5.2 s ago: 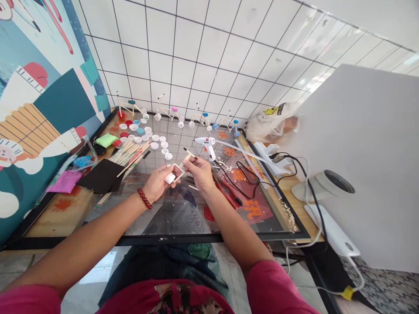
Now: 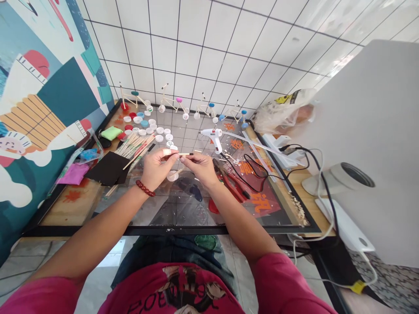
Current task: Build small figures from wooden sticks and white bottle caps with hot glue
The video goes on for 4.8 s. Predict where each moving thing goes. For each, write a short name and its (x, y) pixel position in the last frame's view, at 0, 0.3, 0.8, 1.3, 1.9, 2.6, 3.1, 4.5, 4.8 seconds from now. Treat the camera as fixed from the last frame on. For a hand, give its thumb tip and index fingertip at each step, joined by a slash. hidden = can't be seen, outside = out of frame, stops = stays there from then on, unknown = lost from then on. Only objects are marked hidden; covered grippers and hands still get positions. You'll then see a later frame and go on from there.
wooden stick figure with white bottle cap: (179, 163) (179, 163) (183, 164) (185, 159) (186, 156) (185, 157) (189, 160) (186, 160) (185, 161)
left hand: (179, 155)/(179, 154) (178, 155)/(179, 154) (182, 182)/(176, 159) (184, 170)/(183, 159) (187, 168)/(185, 155) (185, 168)/(184, 152) (185, 161)/(190, 165) (182, 158)/(187, 166) (183, 159)/(188, 168)
right hand: (181, 159)/(179, 159) (181, 159)/(179, 159) (185, 154)/(186, 158) (190, 152)/(189, 153) (193, 151)/(192, 152) (191, 153)/(191, 152) (190, 152)/(191, 156) (190, 151)/(188, 154) (188, 152)/(190, 157)

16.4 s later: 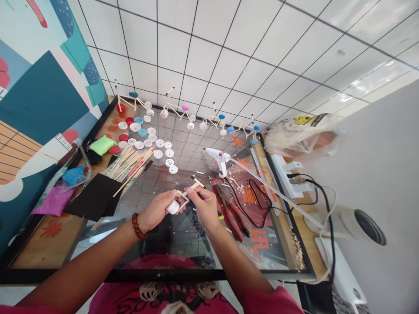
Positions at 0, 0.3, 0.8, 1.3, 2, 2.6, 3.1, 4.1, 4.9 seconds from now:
right hand: (187, 190)/(185, 198) (187, 189)/(185, 199) (187, 191)/(184, 197) (188, 191)/(183, 192) (187, 190)/(180, 191) stops

